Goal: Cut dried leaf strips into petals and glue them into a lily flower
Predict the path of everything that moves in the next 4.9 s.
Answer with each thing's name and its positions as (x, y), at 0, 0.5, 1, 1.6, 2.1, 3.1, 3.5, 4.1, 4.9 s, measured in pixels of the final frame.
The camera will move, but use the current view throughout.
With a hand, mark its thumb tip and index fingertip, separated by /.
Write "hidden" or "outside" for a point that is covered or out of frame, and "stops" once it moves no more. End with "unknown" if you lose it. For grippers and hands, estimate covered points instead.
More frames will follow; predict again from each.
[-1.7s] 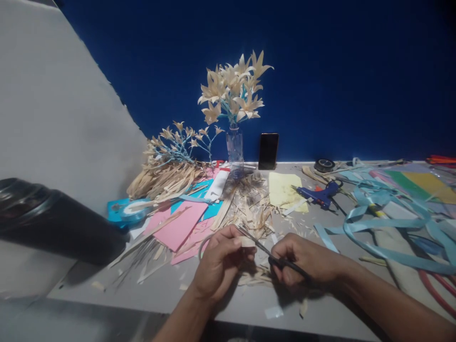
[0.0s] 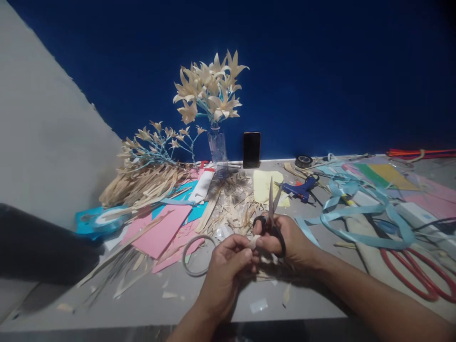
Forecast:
black-handled scissors: (271, 219) (259, 221) (248, 238) (247, 238) (247, 240) (273, 220) (268, 227) (251, 237) (249, 243)
small dried leaf piece: (254, 242) (241, 237) (231, 226) (230, 226) (229, 227) (249, 239) (250, 246) (239, 237) (231, 229)
left hand: (255, 249)/(248, 250) (242, 237)/(236, 241) (233, 226)/(229, 234) (231, 227)/(229, 237) (229, 230)/(226, 239) (250, 244)/(244, 247) (253, 244)/(247, 247) (234, 230)/(229, 232) (230, 223)/(223, 227)
right hand: (254, 246)/(257, 234) (248, 243)/(255, 241) (247, 268)/(261, 268) (244, 268)/(264, 268) (243, 270)/(265, 268) (249, 248)/(255, 234) (250, 257)/(256, 244) (248, 267)/(253, 260) (249, 271)/(262, 269)

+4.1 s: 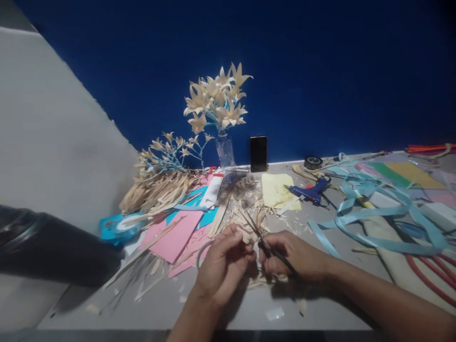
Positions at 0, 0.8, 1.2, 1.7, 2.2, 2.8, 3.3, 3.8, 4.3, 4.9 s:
black-handled scissors: (263, 241) (261, 247) (263, 234) (283, 223) (279, 225) (259, 241) (261, 243) stops
small dried leaf piece: (251, 241) (243, 233) (244, 233) (262, 241) (268, 247) (249, 229) (249, 231) stops
left hand: (246, 234)/(241, 237) (241, 227)/(234, 231) (243, 228)/(236, 231) (263, 240)/(256, 242) (267, 246)/(262, 253) (250, 228)/(244, 232) (250, 227)/(243, 232) (249, 230)/(242, 235) stops
right hand: (262, 272)/(266, 265) (262, 276)/(275, 274) (258, 264)/(267, 262) (263, 243)/(266, 230) (266, 254)/(268, 240) (257, 267)/(269, 273) (253, 267)/(272, 276) (257, 269)/(276, 278) (253, 274)/(274, 273) (253, 273)/(272, 273)

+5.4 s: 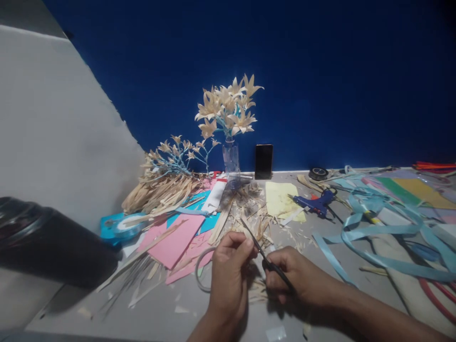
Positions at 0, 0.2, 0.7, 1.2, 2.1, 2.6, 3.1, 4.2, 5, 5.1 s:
black-handled scissors: (265, 257) (267, 259) (266, 260) (270, 249) (294, 234) (288, 239) (291, 221) (271, 239) stops
small dried leaf piece: (252, 239) (249, 240) (248, 241) (253, 251) (270, 257) (269, 258) (238, 217) (269, 241) (263, 249) (264, 248)
left hand: (253, 239)/(246, 245) (252, 241)/(244, 247) (251, 243)/(244, 249) (256, 252)/(250, 256) (271, 260)/(265, 259) (273, 258)/(264, 261) (247, 219)/(240, 223) (274, 246)/(261, 248) (269, 241)/(260, 250) (269, 240)/(260, 248)
right hand: (262, 286)/(277, 296) (262, 287)/(281, 298) (262, 289)/(282, 300) (264, 277)/(273, 278) (272, 256)/(276, 248) (268, 258)/(272, 250) (272, 237)/(277, 236) (268, 250)/(282, 253) (270, 248)/(278, 254) (268, 246)/(275, 253)

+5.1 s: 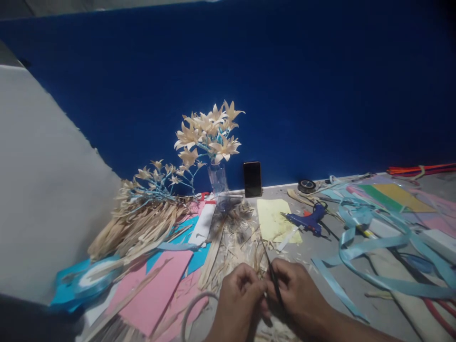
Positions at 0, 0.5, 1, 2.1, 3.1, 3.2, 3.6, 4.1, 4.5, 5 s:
black-handled scissors: (271, 270) (274, 254) (273, 259) (270, 264) (272, 267) (271, 268) (299, 243) outside (340, 323) (339, 304)
small dried leaf piece: (263, 288) (268, 282) (268, 284) (267, 297) (268, 291) (267, 290) hidden hidden hidden hidden
left hand: (268, 279)/(259, 288) (272, 282)/(264, 287) (271, 282)/(261, 284) (265, 283)/(261, 301) (270, 281)/(262, 294) (268, 282)/(262, 297) (286, 313)/(290, 321) outside outside outside
right hand: (267, 283)/(277, 292) (263, 270)/(271, 278) (264, 276)/(271, 281) (263, 289)/(269, 293) (260, 286)/(272, 293) (259, 286)/(272, 295) (286, 268)/(293, 265) outside (356, 340)/(342, 316) outside/(351, 322)

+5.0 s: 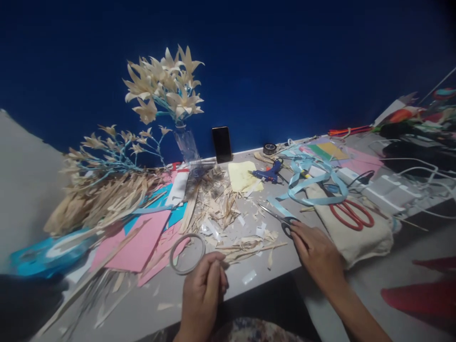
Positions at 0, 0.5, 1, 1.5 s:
short light blue ribbon piece: (281, 208) (281, 208) (283, 204) (239, 258)
left hand: (218, 259)/(225, 259) (222, 257)/(227, 272) (214, 253)/(216, 256) (228, 239)/(233, 243)
right hand: (294, 233)/(288, 227) (297, 213)/(296, 210) (287, 208)/(284, 206) (251, 251)/(249, 245)

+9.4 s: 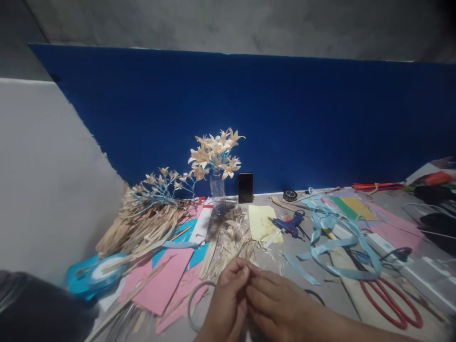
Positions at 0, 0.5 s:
thin flower stem stick: (241, 251) (221, 268)
left hand: (254, 268)/(250, 274) (202, 281)/(199, 294)
right hand: (250, 316)/(240, 306) (245, 251)/(245, 253)

